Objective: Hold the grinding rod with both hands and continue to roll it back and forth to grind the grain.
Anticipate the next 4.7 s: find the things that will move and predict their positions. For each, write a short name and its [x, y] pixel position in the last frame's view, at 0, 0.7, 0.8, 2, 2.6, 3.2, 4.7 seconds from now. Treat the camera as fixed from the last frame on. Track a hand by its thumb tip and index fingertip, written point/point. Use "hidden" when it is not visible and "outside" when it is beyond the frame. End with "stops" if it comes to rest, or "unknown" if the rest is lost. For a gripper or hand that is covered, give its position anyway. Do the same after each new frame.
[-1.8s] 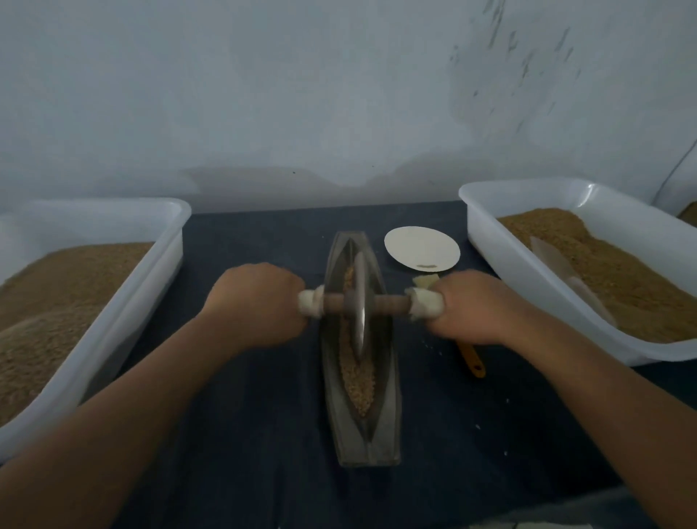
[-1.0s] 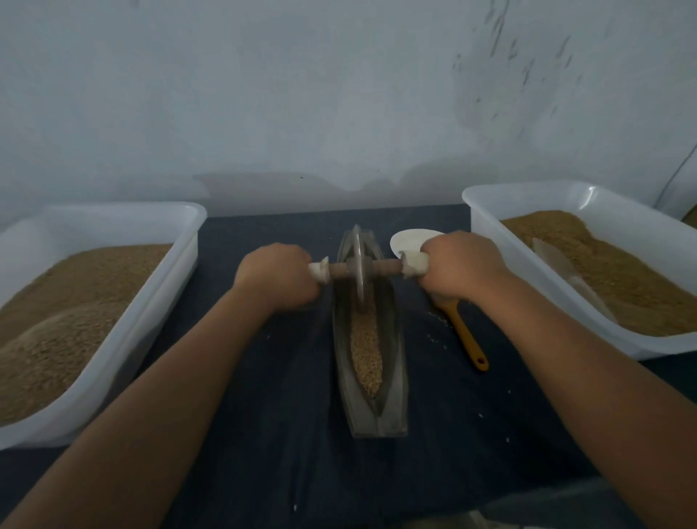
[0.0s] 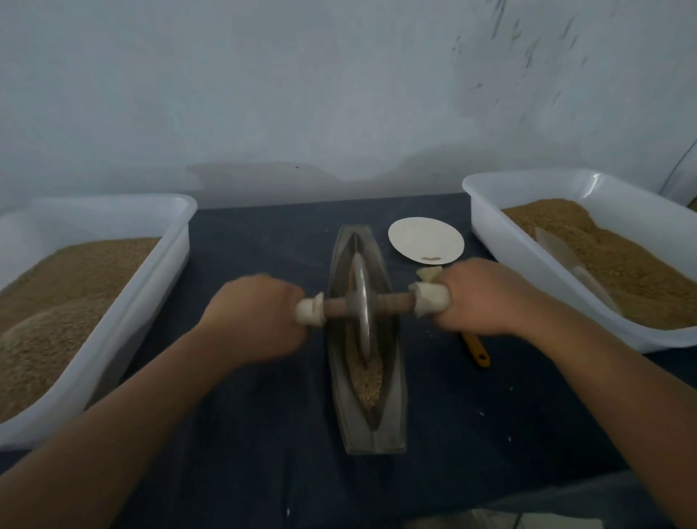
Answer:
metal grinding wheel with wooden rod: [362, 305] [360, 274] [363, 258] [367, 272] [362, 279] [358, 303] [360, 265]
left hand: [300, 322]/[281, 326] [308, 284]/[288, 289] [314, 266]/[293, 270] [311, 280]/[290, 281] [307, 287]/[285, 289] [296, 324]/[277, 328] [310, 275]/[288, 278]
right hand: [429, 318]/[443, 314] [423, 282]/[437, 282] [425, 269]/[435, 267] [417, 283]/[436, 286] [418, 289]/[438, 289] [421, 303]/[439, 302] [424, 273]/[437, 275]

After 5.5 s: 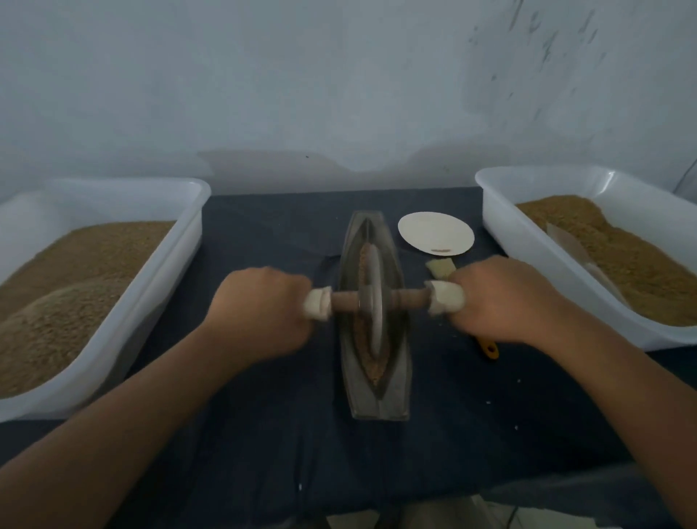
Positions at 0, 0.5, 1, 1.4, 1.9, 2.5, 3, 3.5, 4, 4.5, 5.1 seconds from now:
metal grinding wheel with wooden rod: [375, 300] [376, 255] [368, 250] [376, 319] [372, 292] [372, 274] [369, 248] [375, 272] [380, 303] [373, 303] [375, 293]
left hand: [307, 313]/[284, 311] [325, 260]/[301, 262] [322, 256]/[298, 260] [304, 332]/[277, 335] [308, 304]/[287, 305] [312, 281]/[291, 285] [321, 252]/[299, 257] [317, 275]/[295, 275] [304, 310]/[285, 311] [301, 316]/[283, 316] [309, 303]/[287, 303]
right hand: [445, 312]/[461, 311] [436, 265]/[447, 268] [433, 259]/[447, 263] [447, 336]/[461, 326] [437, 299]/[453, 301] [437, 281]/[449, 282] [432, 257]/[445, 256] [428, 283]/[448, 285] [444, 323]/[452, 318] [446, 316]/[459, 315] [444, 304]/[459, 308]

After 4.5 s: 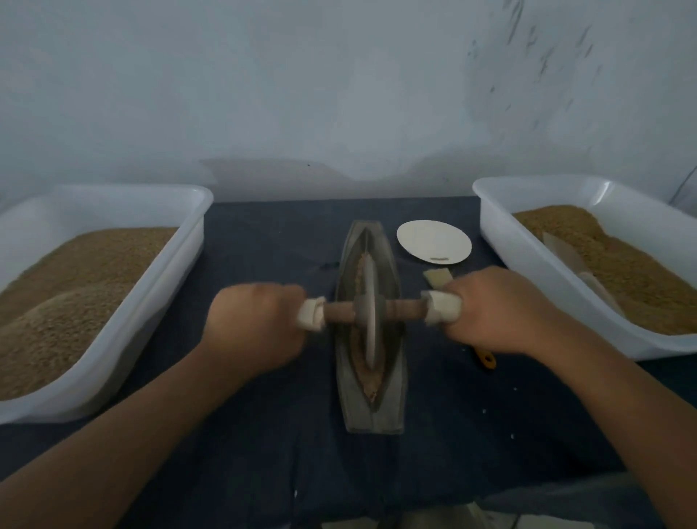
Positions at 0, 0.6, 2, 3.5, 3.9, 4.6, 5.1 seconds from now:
metal grinding wheel with wooden rod: [370, 311] [372, 301] [378, 316] [369, 261] [375, 312] [373, 300] [373, 312]
left hand: [299, 323]/[281, 323] [307, 310]/[285, 310] [299, 321]/[277, 327] [319, 266]/[296, 270] [302, 319]/[278, 321] [308, 308]/[282, 313] [306, 320]/[278, 325]
right hand: [442, 324]/[455, 323] [440, 311]/[454, 316] [442, 331]/[452, 327] [423, 272]/[444, 274] [445, 329]/[458, 328] [440, 322]/[450, 318] [442, 328]/[454, 322]

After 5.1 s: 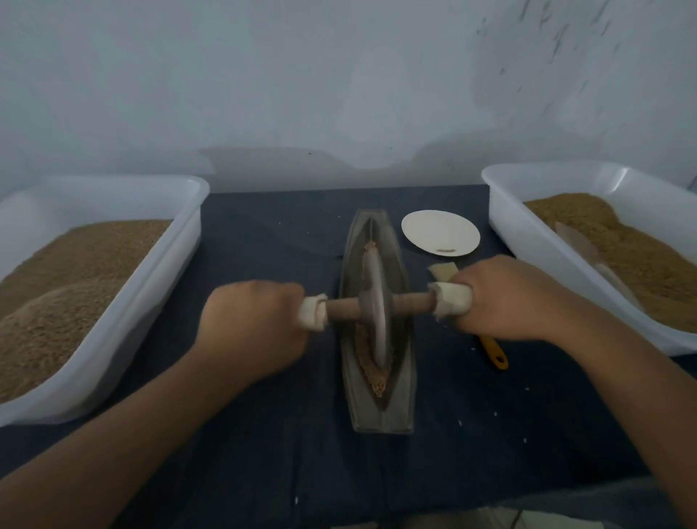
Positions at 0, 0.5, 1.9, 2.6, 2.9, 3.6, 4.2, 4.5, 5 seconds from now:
metal grinding wheel with wooden rod: [377, 307] [382, 265] [368, 300] [377, 303] [370, 243] [370, 235] [373, 240] [390, 299] [377, 262]
left hand: [307, 315]/[278, 321] [317, 267]/[296, 272] [299, 313]/[279, 315] [304, 304]/[276, 317] [321, 249]/[299, 257] [332, 233]/[300, 249] [324, 247]/[300, 251] [307, 305]/[285, 305] [313, 271]/[297, 273]
right hand: [450, 323]/[463, 316] [437, 276]/[453, 284] [444, 305]/[466, 306] [448, 311]/[460, 310] [429, 252]/[445, 249] [430, 244]/[442, 239] [427, 253]/[447, 247] [453, 329]/[456, 318] [437, 271]/[455, 275]

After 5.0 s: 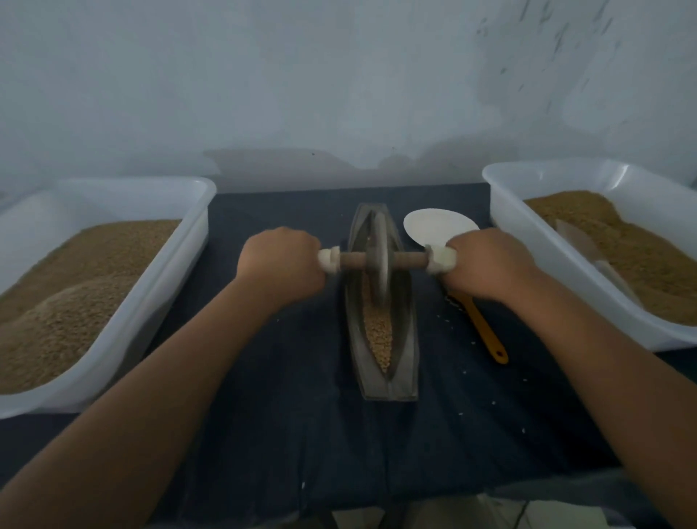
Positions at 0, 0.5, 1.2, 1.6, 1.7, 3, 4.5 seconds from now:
metal grinding wheel with wooden rod: [380, 260] [382, 239] [381, 246] [377, 265] [380, 242] [379, 248] [381, 303]
left hand: [317, 269]/[302, 271] [326, 247]/[310, 246] [331, 248]/[306, 254] [321, 274]/[297, 278] [328, 248]/[307, 251] [325, 256]/[308, 260] [323, 306]/[289, 314]
right hand: [439, 268]/[457, 272] [430, 253]/[453, 257] [432, 258]/[454, 261] [439, 276]/[456, 276] [430, 256]/[450, 254] [437, 258]/[447, 256] [454, 312]/[474, 313]

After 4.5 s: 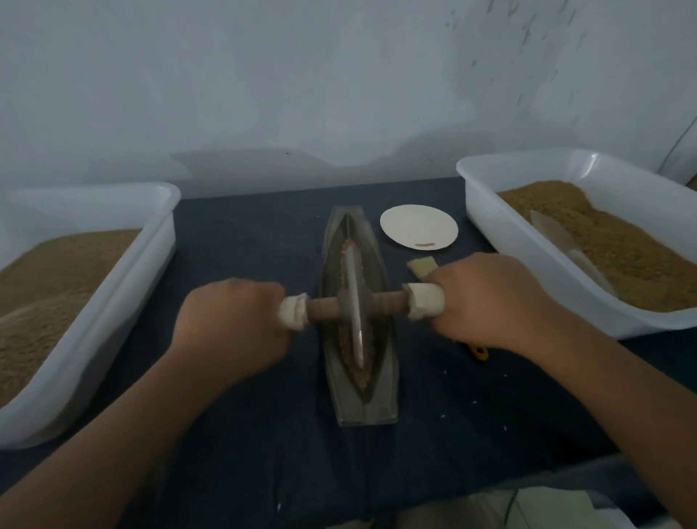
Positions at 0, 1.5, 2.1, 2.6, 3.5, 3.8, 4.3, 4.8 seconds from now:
metal grinding wheel with wooden rod: [355, 305] [356, 270] [349, 283] [355, 306] [362, 283] [358, 266] [357, 250] [352, 285]
left hand: [295, 313]/[259, 323] [295, 279]/[273, 284] [295, 289]/[268, 301] [289, 315]/[259, 326] [297, 285]/[276, 287] [297, 275]/[279, 279] [297, 263]/[282, 265] [296, 294]/[269, 303]
right hand: [430, 311]/[450, 310] [411, 274]/[431, 276] [414, 290]/[434, 288] [427, 313]/[448, 310] [413, 296]/[432, 296] [412, 270]/[429, 273] [411, 260]/[427, 261] [417, 291]/[434, 288]

